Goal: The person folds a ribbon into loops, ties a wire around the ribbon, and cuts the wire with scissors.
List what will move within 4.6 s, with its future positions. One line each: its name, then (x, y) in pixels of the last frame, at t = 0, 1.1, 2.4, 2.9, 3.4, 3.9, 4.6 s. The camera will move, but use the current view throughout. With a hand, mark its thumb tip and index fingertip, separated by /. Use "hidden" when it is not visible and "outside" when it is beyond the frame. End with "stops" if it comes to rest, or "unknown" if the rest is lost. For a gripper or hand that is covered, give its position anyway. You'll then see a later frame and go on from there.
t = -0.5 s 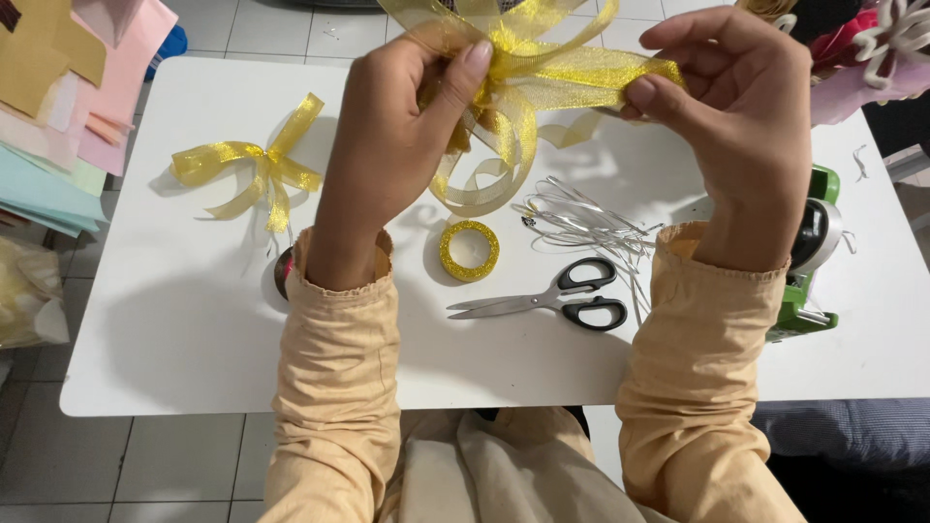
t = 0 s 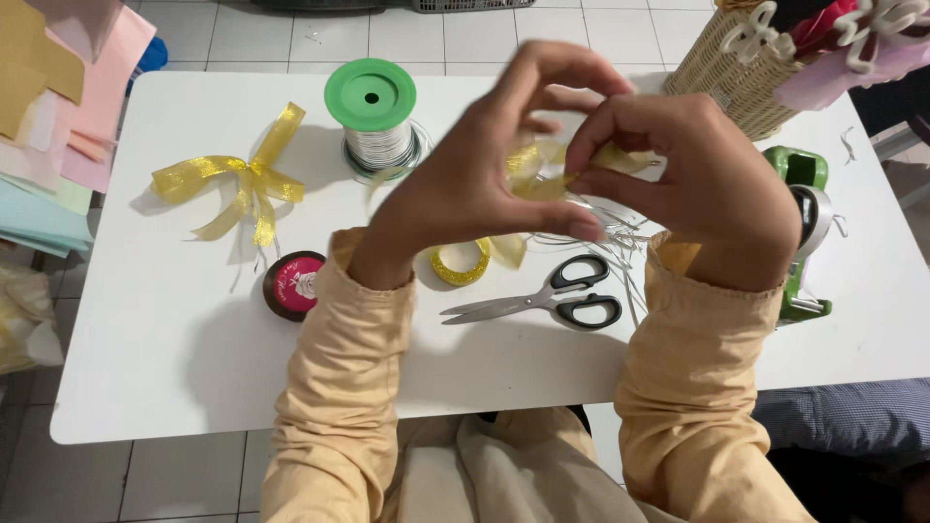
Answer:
sheer yellow looped ribbon: (541, 177) (473, 206) (494, 196) (499, 179) (491, 173) (497, 192) (426, 144)
left hand: (602, 226)/(593, 69) (511, 177)/(502, 189) (566, 195)/(534, 176) (576, 177)/(542, 212) (563, 177)/(537, 199) (571, 195)/(541, 233) (494, 122)/(437, 182)
right hand: (573, 179)/(578, 164) (592, 126)/(617, 85) (544, 166)/(564, 171) (578, 165)/(608, 171) (595, 139)/(617, 132) (610, 109)/(650, 109) (594, 320)/(582, 291)

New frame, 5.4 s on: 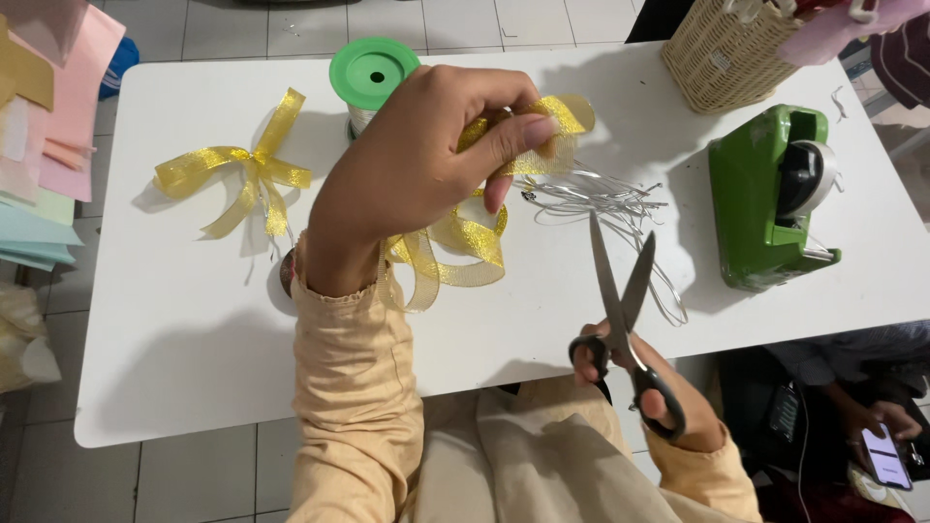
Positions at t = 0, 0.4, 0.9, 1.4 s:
sheer yellow looped ribbon: (477, 137) (539, 185) (557, 202) (559, 209)
black-handled scissors: (620, 334) (610, 305) (619, 294) (615, 301)
left hand: (557, 126)/(539, 165) (613, 187)/(572, 219) (630, 207)/(591, 233) (632, 218)/(596, 234)
right hand: (651, 399)/(583, 344) (634, 371)/(581, 335) (641, 363)/(591, 325) (623, 371)/(587, 335)

